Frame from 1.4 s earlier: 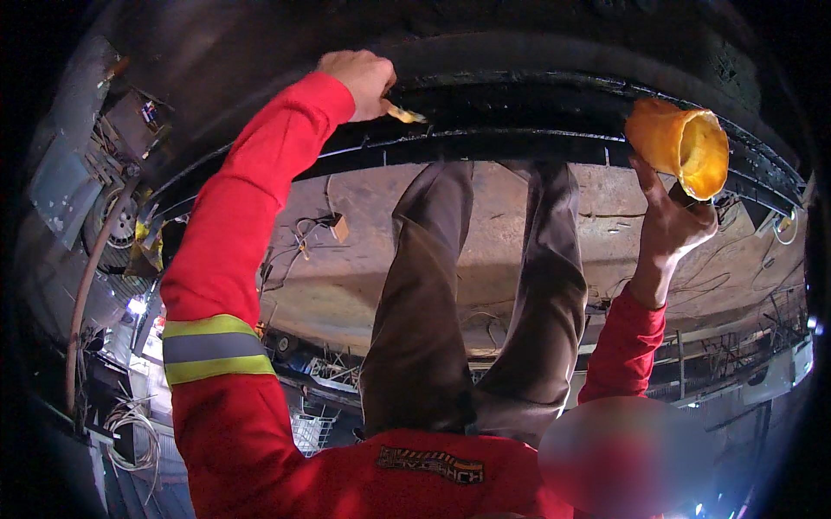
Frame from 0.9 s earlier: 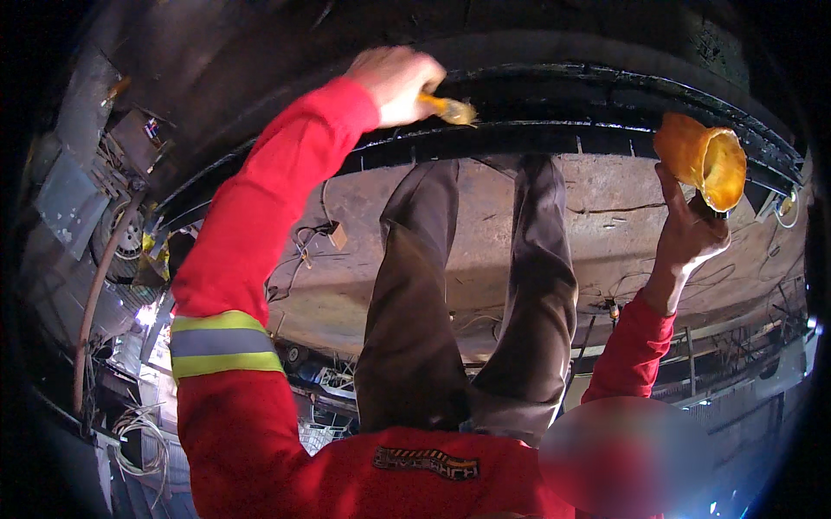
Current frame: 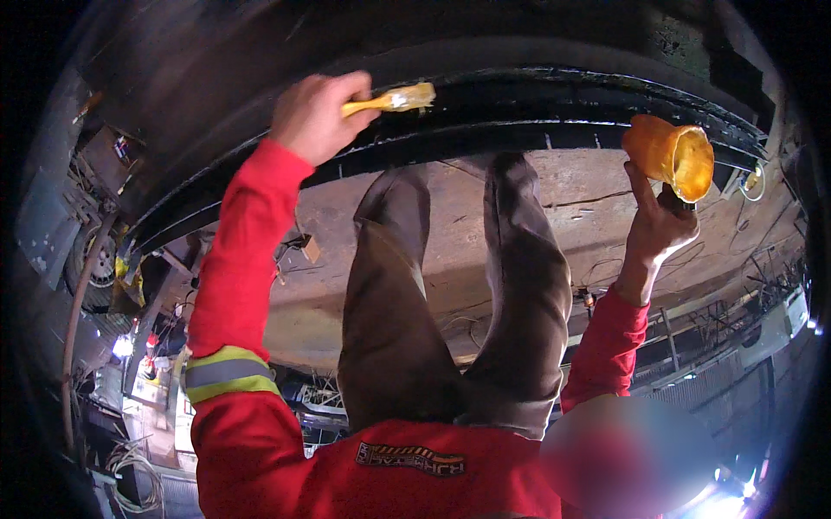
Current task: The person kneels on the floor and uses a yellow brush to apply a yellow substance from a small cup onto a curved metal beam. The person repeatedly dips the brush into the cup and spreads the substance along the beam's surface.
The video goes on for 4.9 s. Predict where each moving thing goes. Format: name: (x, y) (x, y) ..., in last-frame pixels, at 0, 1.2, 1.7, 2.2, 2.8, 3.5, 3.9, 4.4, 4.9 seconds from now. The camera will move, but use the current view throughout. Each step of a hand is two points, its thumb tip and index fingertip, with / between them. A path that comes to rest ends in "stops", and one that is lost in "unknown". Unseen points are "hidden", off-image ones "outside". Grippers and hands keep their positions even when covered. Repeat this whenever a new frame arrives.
yellow paintbrush: (387, 101) (747, 129) (705, 122) (644, 127) (628, 92) (548, 107) (556, 108) (564, 98) (568, 110)
small yellow-orange cup: (670, 156) (685, 99) (681, 94) (696, 64) (712, 100) (714, 136) (710, 139) (710, 144) (703, 142)
left hand: (371, 113)/(358, 101) (729, 110)/(745, 105) (682, 135)/(680, 93) (585, 169)/(557, 98) (559, 152)/(542, 60) (529, 106)/(538, 102) (540, 103)/(545, 99) (548, 91)/(556, 85) (553, 102)/(559, 96)
right hand: (629, 166)/(654, 165) (676, 126)/(717, 97) (666, 132)/(718, 103) (672, 106)/(711, 81) (689, 120)/(707, 107) (693, 146)/(706, 140) (691, 149)/(706, 143) (689, 158)/(705, 149) (685, 157)/(701, 148)

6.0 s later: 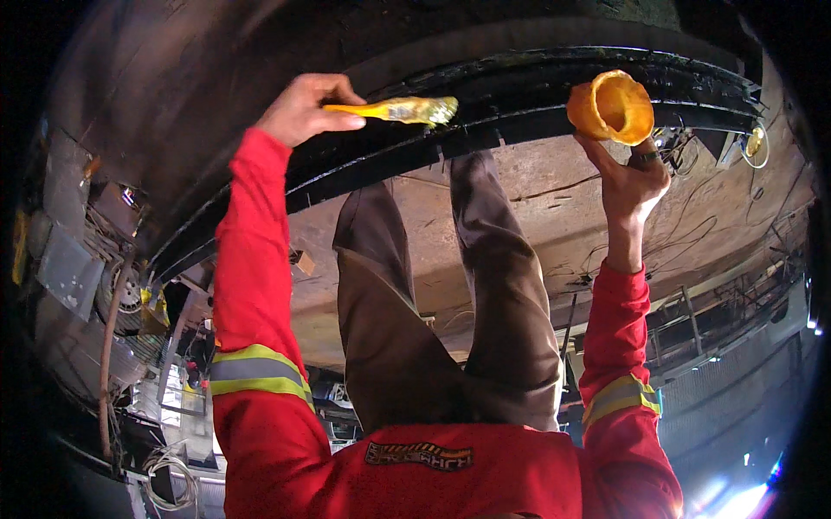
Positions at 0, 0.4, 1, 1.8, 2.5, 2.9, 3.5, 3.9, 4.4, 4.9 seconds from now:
yellow paintbrush: (390, 110) (373, 124) (393, 118) (347, 138) (306, 164) (276, 173) (159, 334) (194, 388) (192, 367) (147, 359)
small yellow-orange cup: (610, 109) (586, 95) (591, 94) (591, 91) (550, 89) (467, 98) (245, 261) (233, 316) (216, 341) (181, 315)
left hand: (358, 124)/(356, 111) (353, 135)/(353, 120) (383, 121)/(374, 119) (333, 141)/(329, 127) (294, 167)/(295, 155) (264, 176)/(257, 169) (147, 332)/(136, 331) (181, 379)/(176, 386) (186, 370)/(179, 364) (147, 365)/(138, 358)
right hand: (585, 137)/(610, 115) (558, 125)/(588, 101) (563, 127)/(585, 100) (564, 121)/(588, 95) (522, 124)/(550, 98) (443, 146)/(472, 106) (267, 272)/(238, 249) (259, 323)/(234, 321) (235, 345)/(219, 345) (188, 321)/(178, 310)

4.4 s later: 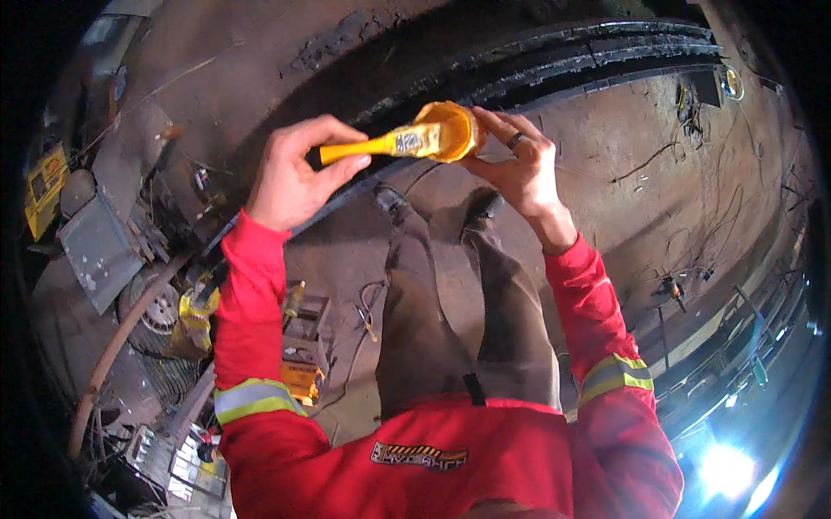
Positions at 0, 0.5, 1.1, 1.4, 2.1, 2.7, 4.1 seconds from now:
yellow paintbrush: (396, 143) (275, 133) (258, 147) (186, 164) (337, 128) (410, 103) (396, 105)
small yellow-orange cup: (448, 131) (382, 108) (441, 30) (491, 22) (544, 85) (565, 79) (550, 96)
left hand: (366, 160)/(360, 142) (250, 163)/(240, 146) (243, 178)/(229, 168) (172, 211)/(156, 189) (324, 130)/(319, 126) (392, 101)/(393, 100) (376, 108)/(384, 101)
right hand: (466, 157)/(475, 109) (375, 133)/(394, 86) (419, 67)/(449, 35) (472, 48)/(497, 28) (528, 105)/(545, 94) (549, 91)/(569, 95) (532, 110)/(552, 107)

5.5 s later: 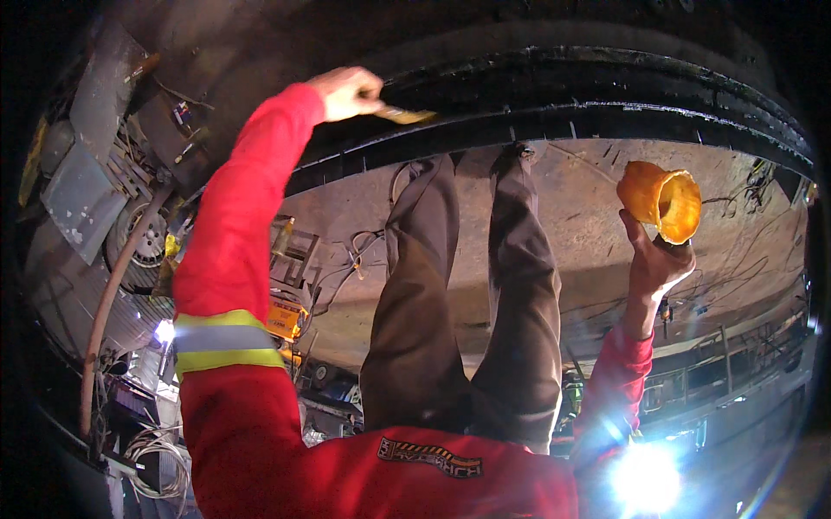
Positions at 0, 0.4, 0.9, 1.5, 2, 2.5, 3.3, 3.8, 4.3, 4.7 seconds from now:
yellow paintbrush: (393, 114) (448, 99) (355, 126) (417, 97) (470, 100) (434, 105) (514, 96) (521, 99) (459, 104) (409, 125)
small yellow-orange cup: (660, 200) (656, 200) (649, 194) (661, 196) (667, 188) (664, 185) (669, 192) (673, 198) (668, 182) (631, 164)
left hand: (379, 109)/(359, 107) (426, 90)/(411, 82) (344, 118)/(340, 108) (411, 90)/(404, 76) (460, 90)/(440, 83) (427, 94)/(416, 84) (506, 86)/(486, 79) (516, 85)/(503, 77) (444, 90)/(424, 88) (402, 104)/(396, 95)
right hand: (626, 212)/(655, 203) (622, 209)/(652, 201) (615, 207)/(647, 198) (626, 204)/(656, 198) (634, 200)/(665, 186) (632, 200)/(662, 183) (641, 205)/(666, 187) (647, 209)/(672, 193) (639, 198)/(665, 178) (595, 187)/(630, 161)

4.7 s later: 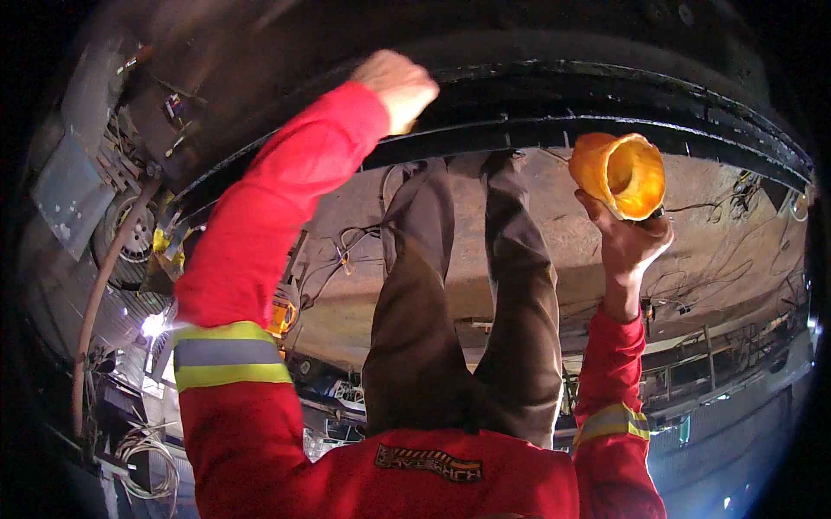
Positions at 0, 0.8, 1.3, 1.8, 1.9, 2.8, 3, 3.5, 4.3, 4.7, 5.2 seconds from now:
yellow paintbrush: (408, 127) (327, 138) (320, 153) (307, 139) (318, 135) (329, 152) (325, 136) (353, 140) (359, 150) (376, 156) (329, 175)
small yellow-orange cup: (618, 174) (536, 159) (516, 147) (514, 151) (511, 149) (527, 149) (534, 148) (540, 151) (584, 192) (608, 215) (634, 201)
left hand: (401, 107)/(396, 98) (309, 134)/(317, 129) (293, 150)/(306, 144) (293, 142)/(297, 135) (302, 140)/(301, 136) (310, 157)/(312, 150) (312, 141)/(313, 133) (332, 150)/(331, 141) (348, 165)/(340, 160) (377, 190)/(373, 179) (333, 192)/(324, 190)
right hand: (584, 194)/(617, 171) (497, 189)/(535, 158) (481, 177)/(520, 147) (474, 176)/(515, 153) (472, 178)/(511, 151) (495, 177)/(530, 147) (498, 176)/(533, 148) (501, 170)/(540, 158) (544, 198)/(574, 202) (577, 231)/(603, 221) (610, 219)/(632, 198)

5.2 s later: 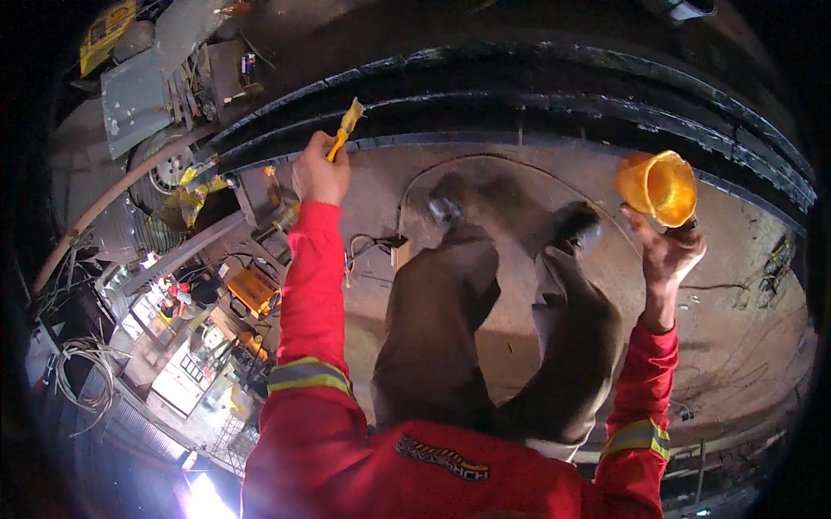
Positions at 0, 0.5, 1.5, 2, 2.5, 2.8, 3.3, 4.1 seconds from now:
yellow paintbrush: (344, 130) (417, 108) (476, 114) (465, 117) (344, 129) (329, 131) (459, 178) (505, 160)
small yellow-orange cup: (657, 187) (628, 104) (615, 156) (622, 155) (608, 144) (599, 144) (562, 143) (550, 142)
left hand: (343, 147)/(335, 143) (398, 119)/(391, 113) (464, 128)/(454, 122) (445, 146)/(450, 140) (341, 151)/(336, 146) (329, 148)/(321, 148) (394, 201)/(406, 195) (477, 166)/(479, 153)
right hand: (629, 209)/(655, 186) (603, 140)/(617, 110) (585, 182)/(608, 158) (594, 177)/(616, 156) (591, 165)/(605, 146) (580, 166)/(596, 146) (556, 170)/(578, 140) (551, 169)/(572, 141)

